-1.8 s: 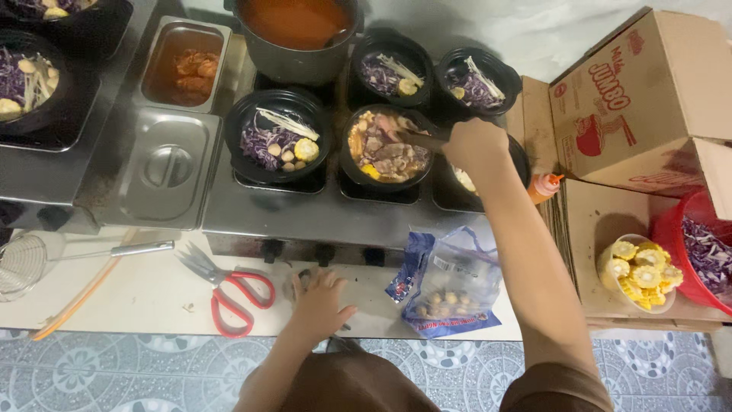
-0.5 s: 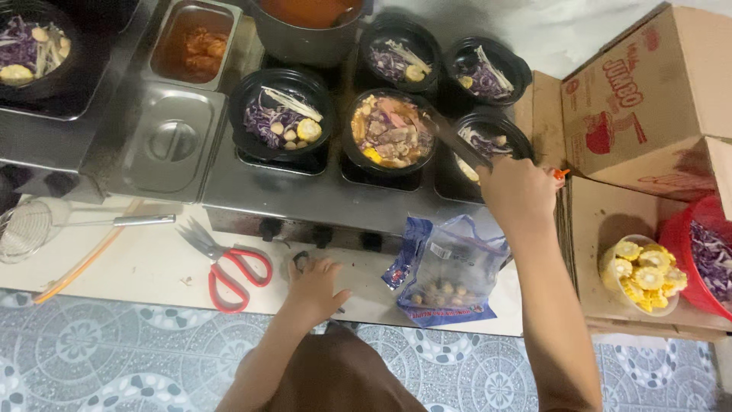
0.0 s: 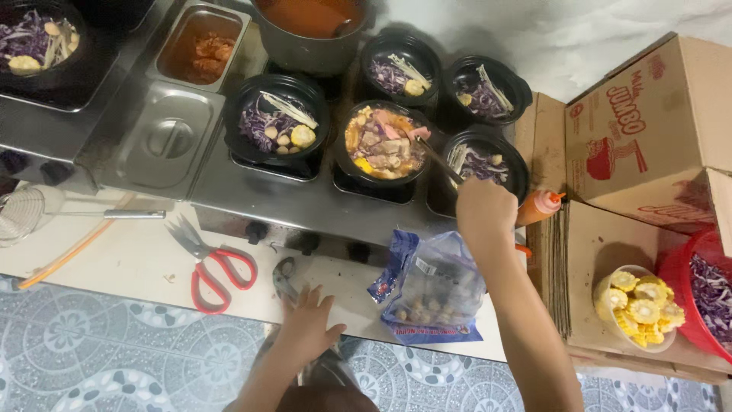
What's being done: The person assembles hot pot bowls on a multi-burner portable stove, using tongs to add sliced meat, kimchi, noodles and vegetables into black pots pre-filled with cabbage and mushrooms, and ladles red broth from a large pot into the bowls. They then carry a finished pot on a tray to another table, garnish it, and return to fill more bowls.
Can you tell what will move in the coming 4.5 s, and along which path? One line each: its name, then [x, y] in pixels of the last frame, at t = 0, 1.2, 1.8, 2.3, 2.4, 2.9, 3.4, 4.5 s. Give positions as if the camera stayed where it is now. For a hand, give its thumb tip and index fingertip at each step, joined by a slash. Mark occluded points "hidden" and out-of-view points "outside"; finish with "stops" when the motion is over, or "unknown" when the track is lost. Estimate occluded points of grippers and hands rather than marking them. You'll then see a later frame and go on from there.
metal tongs: [440, 162] [413, 170] [420, 169] [410, 168] [408, 169] [427, 177] [437, 160] [238, 68]
left hand: [341, 328]/[329, 297] [342, 313]/[327, 284] [336, 308]/[324, 277] [337, 310]/[326, 279] [338, 310]/[327, 279] [338, 306]/[330, 277] [335, 307]/[324, 277] [170, 207]/[165, 179]
right hand: [470, 195]/[472, 198] [442, 196]/[456, 187] [449, 187]/[460, 188] [433, 194]/[449, 195] [433, 196]/[449, 199] [457, 209]/[468, 194] [473, 201]/[478, 177] [258, 88]/[262, 85]

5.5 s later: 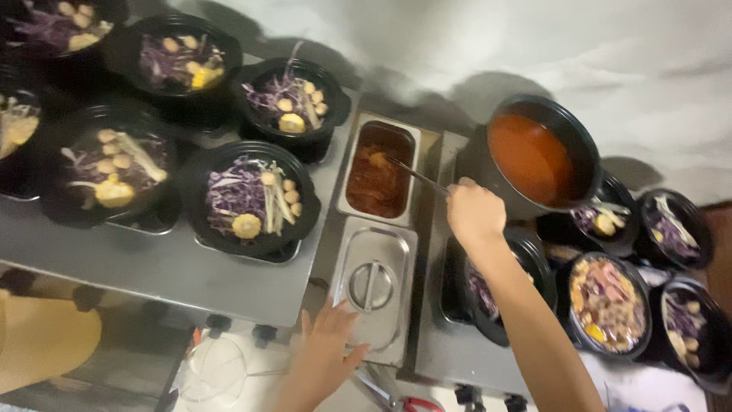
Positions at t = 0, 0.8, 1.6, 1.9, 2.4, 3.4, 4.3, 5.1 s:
metal tongs: [419, 176] [563, 317] [398, 204] [391, 198] [401, 199] [418, 198] [583, 296] [537, 297]
piece of kimchi: [379, 159] [513, 259] stops
piece of kimchi: hidden hidden hidden hidden hidden hidden [517, 240] [490, 263]
left hand: [363, 348]/[357, 314] [416, 371]/[410, 331] [356, 356]/[352, 320] [353, 349]/[346, 315] [363, 351]/[359, 316] [370, 353]/[366, 319] [427, 405]/[423, 362] outside/[445, 384]
right hand: [451, 200]/[454, 200] [594, 370]/[603, 356] [422, 218]/[421, 213] [416, 207]/[416, 206] [429, 210]/[430, 209] [458, 212]/[456, 209] [628, 359]/[634, 342] [570, 334]/[581, 325]

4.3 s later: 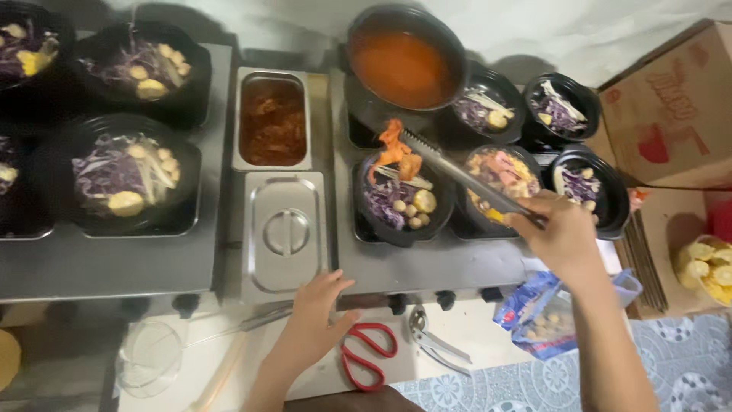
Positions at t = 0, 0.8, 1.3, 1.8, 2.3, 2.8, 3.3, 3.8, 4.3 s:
metal tongs: [469, 180] [440, 197] [465, 190] [447, 205] [438, 196] [512, 230] [665, 250] [660, 231] [486, 278]
piece of kimchi: [392, 142] [386, 175] [384, 177] [386, 177] [380, 173] [447, 163] [615, 177] [605, 206] [605, 206]
left hand: [356, 316]/[347, 281] [381, 331]/[370, 295] [377, 328]/[368, 294] [379, 327]/[371, 293] [376, 328]/[367, 293] [402, 339]/[401, 301] [530, 365]/[523, 325] [550, 351]/[538, 314] [461, 323]/[449, 288]
right hand: [511, 221]/[516, 205] [471, 219]/[479, 209] [506, 224]/[507, 209] [478, 236]/[483, 220] [474, 221]/[477, 212] [540, 278]/[546, 266] [667, 294]/[672, 285] [663, 273]/[672, 263] [500, 336]/[474, 302]

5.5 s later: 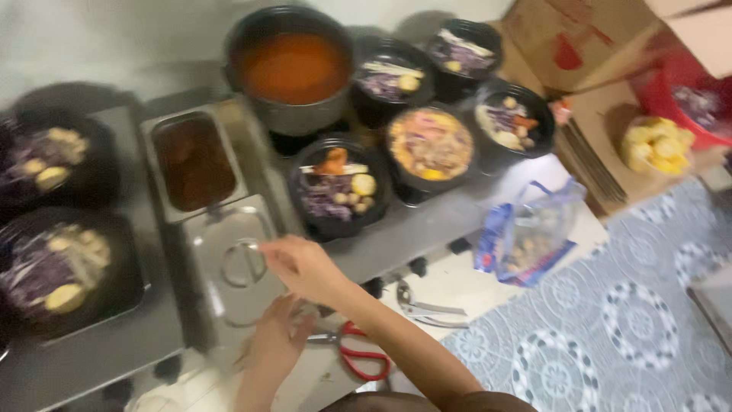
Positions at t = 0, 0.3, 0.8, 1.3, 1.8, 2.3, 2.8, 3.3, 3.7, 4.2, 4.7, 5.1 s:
left hand: [313, 316]/[299, 293] [419, 325]/[412, 296] [633, 402]/[655, 397] outside outside outside outside outside outside outside outside outside
right hand: [278, 266]/[270, 252] [487, 285]/[475, 290] outside outside outside outside outside outside outside outside outside outside

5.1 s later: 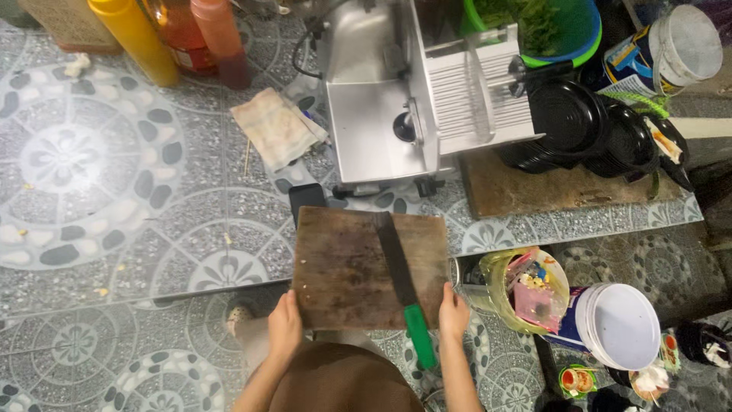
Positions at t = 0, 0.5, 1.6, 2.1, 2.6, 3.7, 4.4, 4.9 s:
wooden cutting board: [371, 269] [395, 244] [370, 258] stops
green-handled knife: [404, 288] [426, 256] [411, 248] stops
left hand: [290, 294]/[295, 303] [330, 270]/[329, 281] [204, 297]/[201, 311] outside outside unknown
right hand: [448, 284]/[447, 294] [467, 247]/[470, 253] [228, 279]/[223, 263] outside outside unknown

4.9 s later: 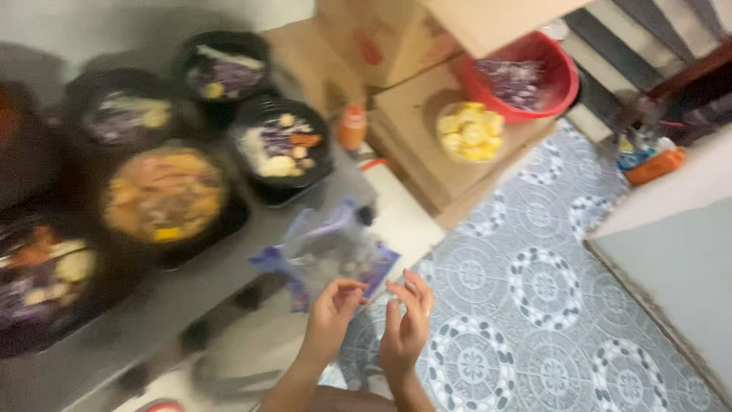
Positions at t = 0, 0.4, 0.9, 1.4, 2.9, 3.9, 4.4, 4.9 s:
dark serving tray: [571, 99] [571, 99] [571, 99] [527, 98] [704, 269] [706, 245] stops
left hand: [355, 290]/[363, 288] [499, 269]/[530, 280] [558, 183]/[555, 186] [541, 142]/[516, 144] [649, 214]/[638, 221] outside outside outside
right hand: [398, 306]/[392, 293] [484, 322]/[512, 291] [592, 206]/[599, 197] [530, 116]/[542, 97] outside outside outside outside

